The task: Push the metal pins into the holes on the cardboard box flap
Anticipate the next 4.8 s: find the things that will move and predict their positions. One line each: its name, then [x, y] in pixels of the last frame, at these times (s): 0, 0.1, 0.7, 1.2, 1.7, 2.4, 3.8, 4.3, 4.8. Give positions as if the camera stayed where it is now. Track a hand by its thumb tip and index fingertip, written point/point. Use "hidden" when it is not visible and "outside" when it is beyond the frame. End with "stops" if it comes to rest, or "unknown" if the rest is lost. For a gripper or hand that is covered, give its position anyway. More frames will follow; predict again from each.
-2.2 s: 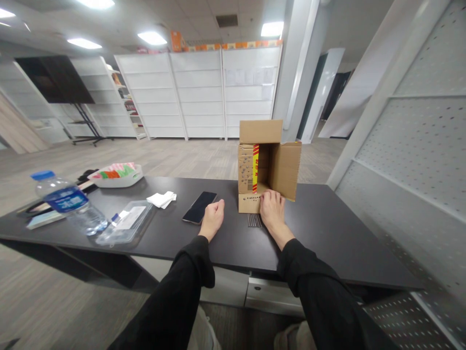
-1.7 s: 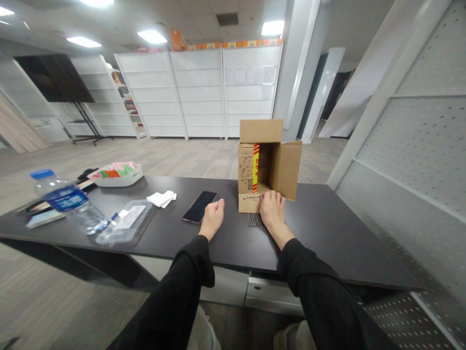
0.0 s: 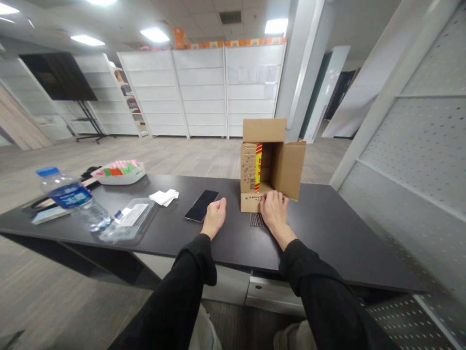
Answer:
right hand: [265, 197]/[265, 198] [264, 197]/[265, 198] [266, 196]/[264, 192] [268, 205]/[268, 206] [268, 224]/[266, 226] [267, 227]/[263, 227] [269, 227]/[264, 227] [269, 227]/[264, 227] [269, 217]/[267, 216]

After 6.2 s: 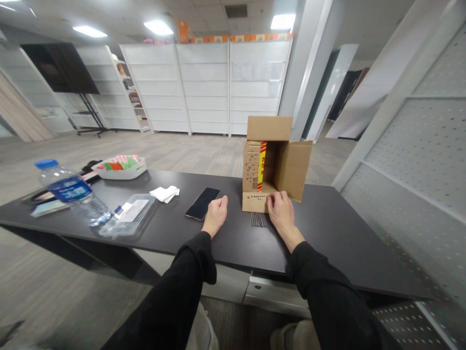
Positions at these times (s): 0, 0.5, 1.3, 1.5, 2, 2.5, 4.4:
right hand: [271, 197]/[270, 198] [271, 196]/[270, 198] [271, 198]/[270, 197] [270, 198]/[269, 197] [271, 198]/[269, 197] [276, 196]/[274, 195] [273, 228]/[267, 228]

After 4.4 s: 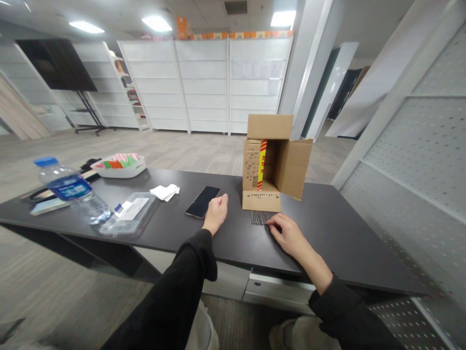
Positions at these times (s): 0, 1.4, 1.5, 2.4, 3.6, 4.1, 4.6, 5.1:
metal pin: [252, 217] [252, 217] [252, 217] [252, 217] [250, 218] [255, 200] [255, 191] [255, 190]
right hand: [273, 226]/[267, 226] [269, 224]/[264, 222] [266, 224]/[261, 220] [255, 224]/[249, 217] [251, 219]/[248, 219] [257, 202]/[252, 202] [258, 192]/[253, 191] [257, 192]/[253, 191]

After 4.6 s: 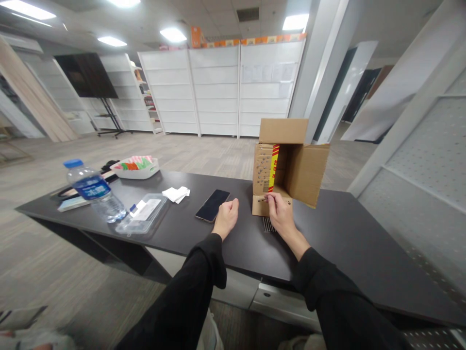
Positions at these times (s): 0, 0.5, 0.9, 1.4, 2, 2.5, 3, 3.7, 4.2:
right hand: [270, 197]/[265, 196] [269, 197]/[264, 196] [266, 198]/[261, 198] [264, 199]/[262, 202] [269, 211]/[266, 212] [269, 231]/[262, 224] [268, 231]/[262, 224] [263, 227]/[260, 225] [265, 216]/[262, 218]

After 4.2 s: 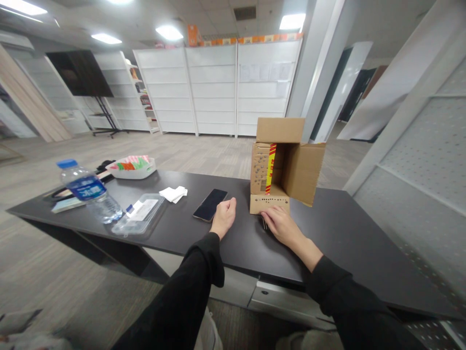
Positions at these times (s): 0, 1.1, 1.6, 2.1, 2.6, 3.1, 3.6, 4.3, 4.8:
metal pin: [262, 214] [266, 195] [264, 196] [263, 198] [264, 198] hidden hidden hidden hidden
right hand: [263, 215]/[259, 217] [267, 196]/[262, 195] [265, 198]/[262, 199] [262, 199]/[262, 201] [265, 197]/[265, 200] [272, 201]/[275, 206] [267, 224]/[266, 220] [268, 230]/[262, 222] [266, 230]/[261, 221]

